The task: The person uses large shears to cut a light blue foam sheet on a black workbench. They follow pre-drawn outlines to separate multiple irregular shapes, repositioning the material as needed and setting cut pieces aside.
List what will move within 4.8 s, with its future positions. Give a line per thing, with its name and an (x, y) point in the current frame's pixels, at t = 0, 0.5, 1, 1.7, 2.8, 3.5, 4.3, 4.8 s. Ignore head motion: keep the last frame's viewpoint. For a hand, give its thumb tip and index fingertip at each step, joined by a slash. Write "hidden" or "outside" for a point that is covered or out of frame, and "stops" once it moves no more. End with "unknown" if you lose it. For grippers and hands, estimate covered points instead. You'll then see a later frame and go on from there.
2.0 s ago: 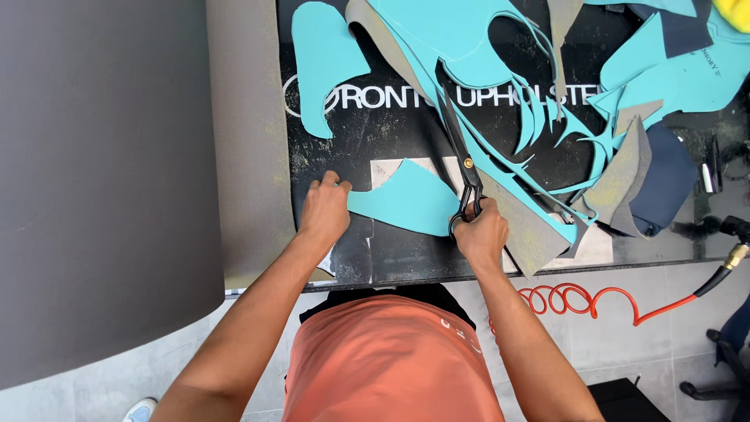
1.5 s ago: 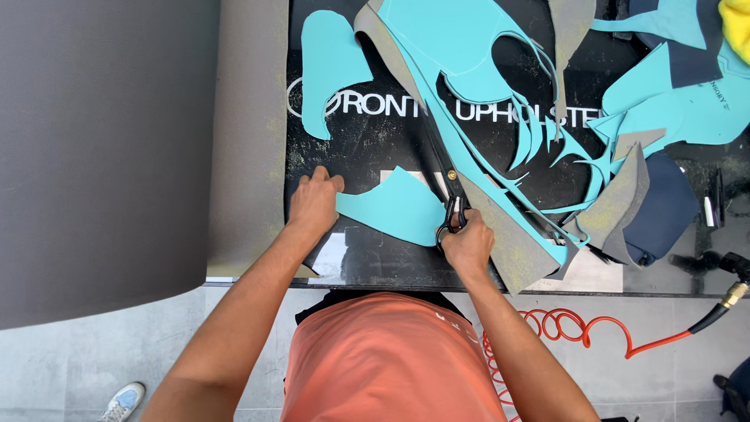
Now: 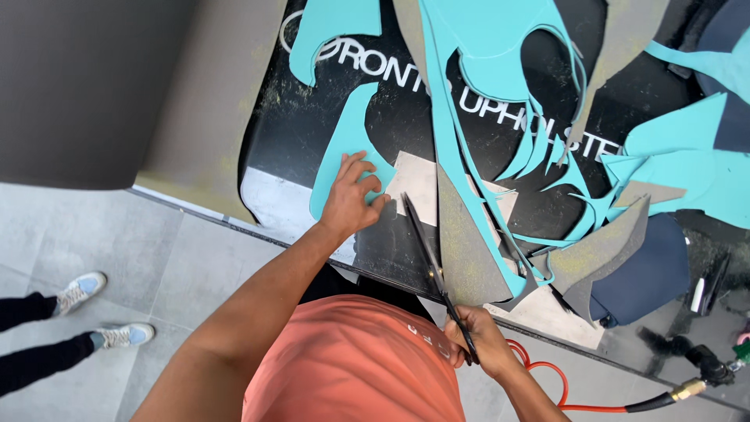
large black shears: (436, 277) (410, 267) (408, 267) (428, 274) (465, 212) (470, 208) (500, 221) (436, 286)
curved light blue foam cutout: (349, 155) (348, 152) (348, 152) (348, 151) (351, 151) (349, 152) (342, 146) (338, 143)
left hand: (389, 195)/(385, 186) (386, 189)/(383, 190) (386, 189)/(383, 188) (382, 189)/(382, 185) (377, 193)/(378, 191) (376, 193)/(376, 194) (397, 152)/(391, 148) (367, 219)/(362, 211)
right hand: (444, 323)/(449, 338) (411, 313)/(426, 330) (413, 309)/(419, 330) (428, 323)/(448, 333) (501, 244)/(509, 237) (507, 235)/(514, 228) (511, 274)/(526, 285) (438, 333)/(449, 347)

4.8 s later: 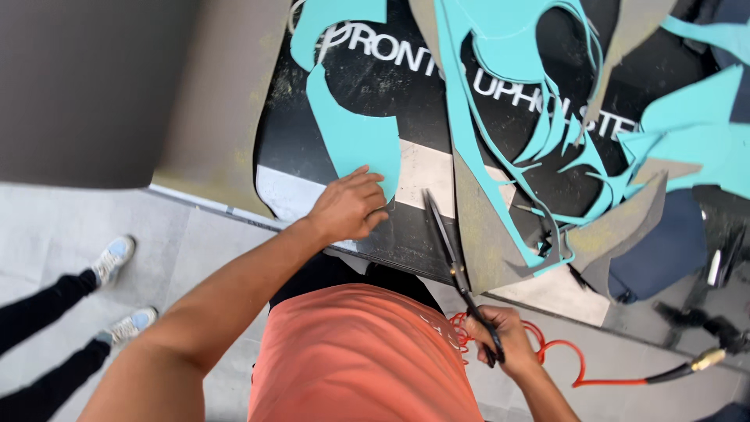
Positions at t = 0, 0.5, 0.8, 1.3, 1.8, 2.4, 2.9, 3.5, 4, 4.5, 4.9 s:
large black shears: (457, 275) (401, 291) (392, 282) (392, 285) (463, 266) (470, 224) (475, 228) (488, 246) (414, 287) (376, 273) (375, 272)
curved light blue foam cutout: (355, 138) (359, 138) (358, 141) (360, 140) (369, 141) (372, 144) (371, 141) (352, 146) (353, 145) stops
left hand: (387, 213)/(381, 205) (388, 201)/(379, 204) (384, 198)/(381, 204) (385, 199)/(384, 204) (377, 204)/(379, 204) (379, 207)/(383, 207) (382, 207)/(384, 205) (424, 193)/(413, 166) (396, 191)/(393, 195) (396, 199)/(396, 192) (396, 199)/(397, 194)
right hand: (461, 321)/(473, 334) (403, 338)/(405, 362) (390, 327)/(389, 351) (375, 333)/(387, 347) (483, 308)/(498, 311) (510, 256)/(521, 248) (518, 263)/(534, 258) (489, 297)/(505, 311) (417, 336)/(423, 361) (356, 312)/(353, 340) (346, 309)/(351, 332)

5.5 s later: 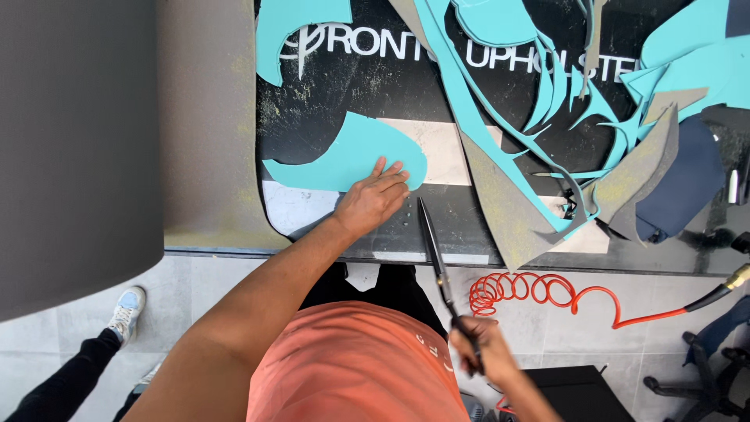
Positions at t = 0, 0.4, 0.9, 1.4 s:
large black shears: (443, 281) (488, 232) (485, 220) (491, 213)
right hand: (448, 332)/(460, 346) (518, 268)/(533, 269) (522, 259)/(534, 252) (528, 251)/(550, 240)

